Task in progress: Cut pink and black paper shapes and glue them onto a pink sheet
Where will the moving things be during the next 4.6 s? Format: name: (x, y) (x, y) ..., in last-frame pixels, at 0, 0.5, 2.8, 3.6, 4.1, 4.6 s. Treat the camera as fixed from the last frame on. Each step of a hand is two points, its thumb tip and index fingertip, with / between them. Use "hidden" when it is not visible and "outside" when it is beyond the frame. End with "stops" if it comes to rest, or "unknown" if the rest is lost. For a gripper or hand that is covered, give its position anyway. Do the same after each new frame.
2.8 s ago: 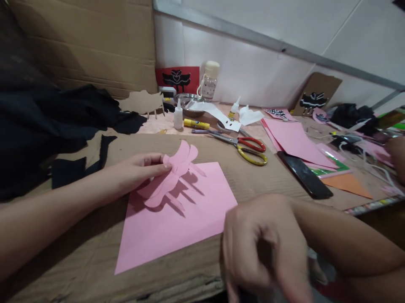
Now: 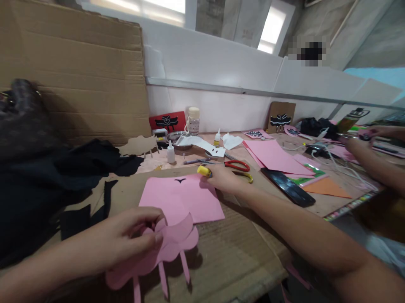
pink paper cutout with three stems: (158, 251) (165, 223) (166, 173) (179, 192) (98, 121) (137, 143)
pink sheet with small black shape: (181, 200) (181, 186) (153, 200) stops
yellow glue stick: (204, 172) (195, 160) (182, 164) (182, 164) (182, 164) hidden
scissors with red and yellow handles: (229, 166) (229, 166) (201, 147) (201, 162) (195, 179) (192, 195)
left hand: (165, 237)/(164, 238) (162, 216)/(170, 202) (159, 167)/(158, 173) (173, 184)/(170, 188) (86, 127)/(95, 136) (117, 148)/(125, 151)
right hand: (204, 183)/(203, 180) (192, 166)/(191, 156) (181, 157)/(191, 149) (184, 177)/(185, 161) (180, 187)/(183, 179) (168, 214)/(172, 195)

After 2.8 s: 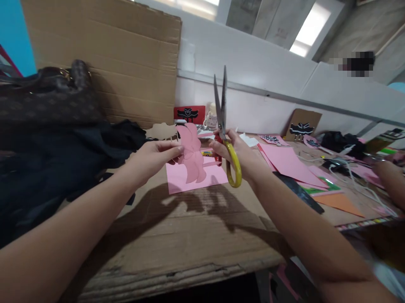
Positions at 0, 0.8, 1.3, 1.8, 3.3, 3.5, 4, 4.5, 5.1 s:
pink paper cutout with three stems: (192, 156) (201, 173) (154, 102) (182, 124) stops
scissors with red and yellow handles: (225, 139) (225, 154) (211, 163) (208, 174) stops
left hand: (188, 149)/(185, 155) (197, 165)/(193, 169) (150, 106)/(147, 114) (171, 125)/(169, 130) (179, 133)/(176, 133) (179, 133)/(176, 133) (177, 128)/(175, 132) stops
right hand: (209, 144)/(215, 139) (207, 162)/(208, 150) (203, 169)/(206, 163) (195, 187)/(195, 174) (198, 188)/(195, 176) stops

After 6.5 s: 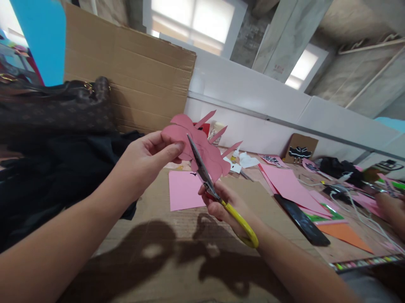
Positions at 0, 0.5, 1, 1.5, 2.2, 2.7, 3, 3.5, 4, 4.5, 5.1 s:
left hand: (190, 144)/(185, 147) (185, 142)/(182, 146) (185, 143)/(179, 149) (185, 142)/(179, 149) (186, 143)/(178, 150) (187, 143)/(180, 151) (186, 143)/(179, 150) (183, 142)/(181, 149) stops

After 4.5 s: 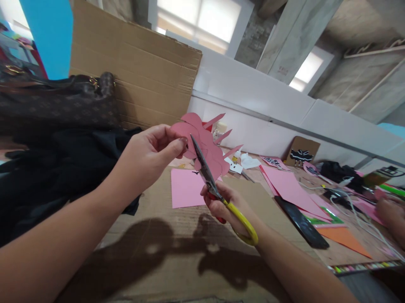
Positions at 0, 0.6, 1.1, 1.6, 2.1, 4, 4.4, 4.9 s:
pink paper cutout with three stems: (201, 146) (201, 146) (201, 147) (206, 143) (204, 144) (213, 179) (215, 179) (209, 179)
scissors with red and yellow handles: (219, 195) (219, 196) (216, 196) (232, 191) (228, 192) (262, 196) (265, 200) (273, 195)
left hand: (187, 141)/(184, 146) (187, 141)/(185, 146) (190, 140)/(187, 144) (204, 161)/(200, 164) (203, 163)/(201, 164) (198, 179)/(195, 179) (197, 183)/(197, 182) (197, 177)/(193, 176)
right hand: (201, 205)/(202, 197) (202, 205)/(203, 197) (200, 204)/(202, 196) (202, 198)/(204, 190) (200, 198)/(203, 191) (256, 202)/(243, 189) (242, 187)/(239, 181) (222, 184)/(220, 178)

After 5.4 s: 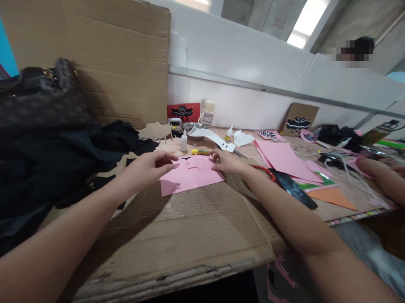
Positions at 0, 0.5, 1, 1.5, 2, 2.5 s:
small white glue bottle: (184, 142) (184, 142) (184, 142) (188, 130) (201, 180) (194, 176)
left hand: (180, 165)/(178, 165) (179, 165)/(178, 165) (178, 174)/(181, 177) (186, 184)/(190, 188) (145, 167)/(147, 168) (180, 187)/(175, 187)
right hand: (213, 167)/(208, 159) (212, 163)/(205, 154) (192, 145)/(191, 143) (185, 138)/(185, 133) (200, 191)/(195, 178) (182, 185)/(183, 185)

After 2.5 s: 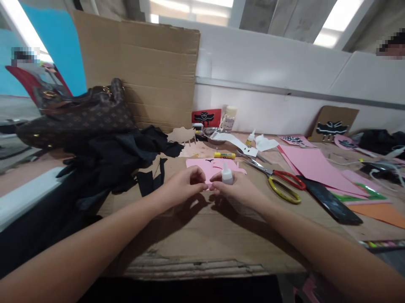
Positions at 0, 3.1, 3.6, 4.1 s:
small white glue bottle: (227, 175) (229, 184) stops
large black cloth: (89, 177) hidden hidden (82, 209)
right hand: (211, 183)/(210, 184) (214, 194)/(217, 196) stops

